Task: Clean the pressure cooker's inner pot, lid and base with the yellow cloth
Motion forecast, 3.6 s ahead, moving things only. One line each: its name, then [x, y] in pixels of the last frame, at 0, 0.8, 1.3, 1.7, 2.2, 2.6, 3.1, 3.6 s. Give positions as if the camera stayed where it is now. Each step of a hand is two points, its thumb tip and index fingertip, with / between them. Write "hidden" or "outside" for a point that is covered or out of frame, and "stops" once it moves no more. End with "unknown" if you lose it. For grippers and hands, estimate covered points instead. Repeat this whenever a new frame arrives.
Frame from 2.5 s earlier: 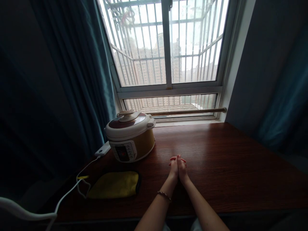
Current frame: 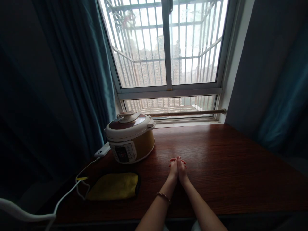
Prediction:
yellow cloth: [114, 186] [114, 186] [114, 186] [114, 186] [153, 183] [169, 176] [178, 174] [195, 176]
left hand: [180, 155]/[185, 163] [180, 155]/[185, 164] [170, 155]/[167, 153] [151, 167]/[142, 173] [153, 171]/[152, 174] [162, 168]/[163, 173] [160, 173]/[163, 173] [170, 173]/[171, 174]
right hand: [179, 157]/[171, 160] [179, 156]/[171, 160] [178, 156]/[175, 154] [176, 157]/[174, 159] [166, 167]/[164, 169] [172, 170]/[173, 172] [164, 179]/[163, 170] [183, 173]/[178, 171]

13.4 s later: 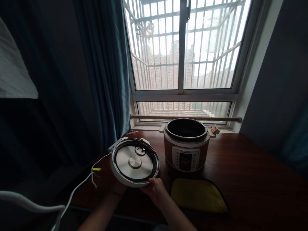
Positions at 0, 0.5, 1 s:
pressure cooker lid: [135, 162] [141, 160] [139, 161]
right hand: [150, 178]/[152, 178] [153, 176]/[155, 175] [150, 172]/[152, 173]

